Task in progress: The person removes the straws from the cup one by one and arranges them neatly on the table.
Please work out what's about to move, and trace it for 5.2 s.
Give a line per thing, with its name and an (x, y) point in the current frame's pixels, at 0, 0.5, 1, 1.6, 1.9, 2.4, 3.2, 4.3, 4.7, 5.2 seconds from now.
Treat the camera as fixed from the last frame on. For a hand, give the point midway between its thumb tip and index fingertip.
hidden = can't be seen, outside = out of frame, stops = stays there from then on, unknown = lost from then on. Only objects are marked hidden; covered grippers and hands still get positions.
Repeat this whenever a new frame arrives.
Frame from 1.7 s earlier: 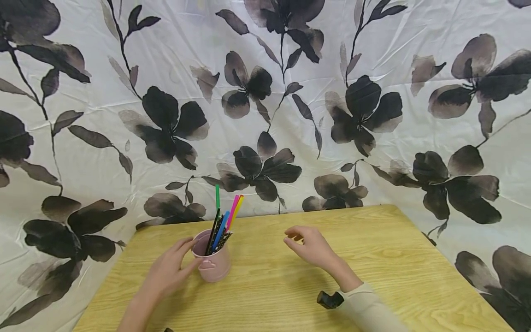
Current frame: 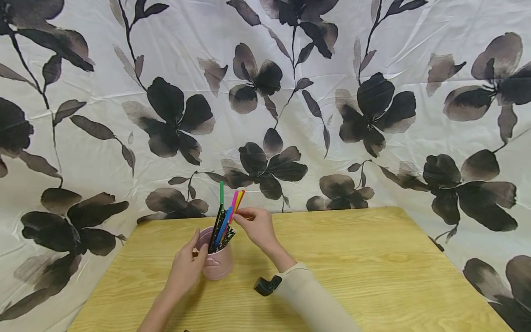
pink straw: (231, 213) (234, 212) (240, 207) (266, 176) (270, 185) (265, 218) (259, 244) (256, 256) stops
right hand: (227, 213) (224, 213) (232, 204) (264, 161) (268, 160) (257, 187) (250, 215) (247, 230) stops

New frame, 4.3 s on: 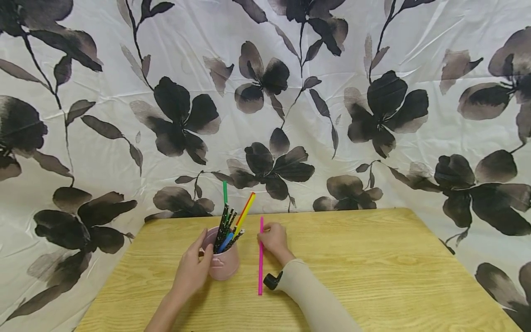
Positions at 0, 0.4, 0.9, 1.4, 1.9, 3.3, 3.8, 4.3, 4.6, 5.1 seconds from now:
red straw: (241, 217) (241, 217) (241, 217) (241, 217) (244, 213) (248, 199) (284, 179) (292, 215) (286, 238) (279, 253)
right hand: (253, 230) (253, 231) (253, 231) (251, 219) (240, 207) (249, 181) (286, 157) (287, 188) (279, 208) (270, 223)

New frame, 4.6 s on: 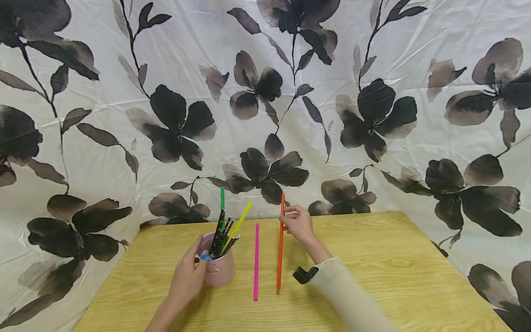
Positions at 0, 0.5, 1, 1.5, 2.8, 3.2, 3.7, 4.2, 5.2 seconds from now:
red straw: (281, 242) (275, 258) (272, 262) stops
right hand: (274, 213) (266, 228) (263, 234) (261, 235) (261, 235) (260, 235) (260, 235) (260, 234) (234, 221)

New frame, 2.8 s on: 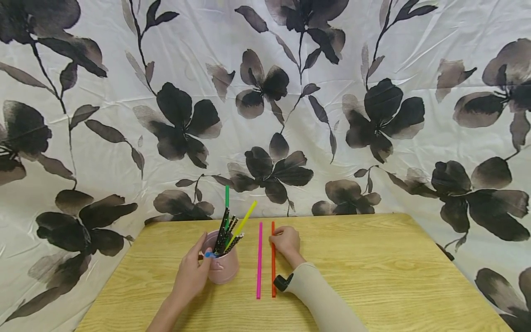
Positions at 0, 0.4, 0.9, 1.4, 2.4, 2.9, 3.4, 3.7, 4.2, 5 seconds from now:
yellow straw: (241, 226) (241, 226) (241, 226) (241, 226) (241, 226) (243, 224) (258, 201) (273, 191) (288, 210) (289, 246)
right hand: (264, 234) (264, 234) (264, 234) (263, 233) (238, 219) (237, 219) (259, 180) (280, 166) (286, 180) (279, 217)

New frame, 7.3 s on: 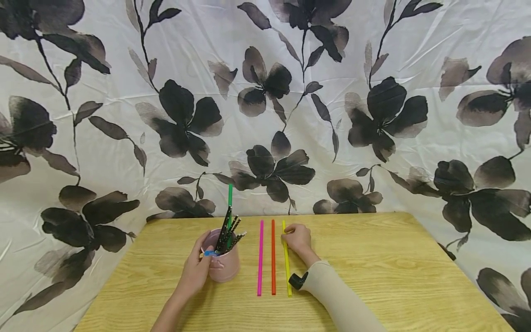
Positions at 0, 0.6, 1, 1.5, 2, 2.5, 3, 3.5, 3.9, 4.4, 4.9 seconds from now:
green straw: (230, 212) (230, 212) (230, 212) (230, 212) (230, 212) (230, 212) (228, 212) (231, 211) (245, 190) (284, 181) (297, 208)
right hand: (276, 232) (276, 232) (276, 232) (271, 226) (243, 213) (230, 207) (222, 209) (223, 207) (241, 173) (281, 156) (291, 180)

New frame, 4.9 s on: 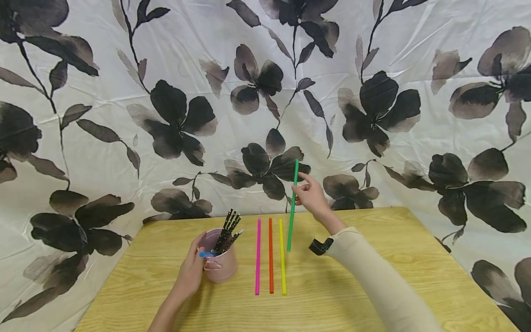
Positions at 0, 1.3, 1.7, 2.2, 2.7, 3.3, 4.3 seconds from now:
green straw: (293, 206) (296, 247) (295, 253) stops
right hand: (286, 178) (285, 219) (283, 226) (283, 228) (282, 229) (281, 230) (281, 225)

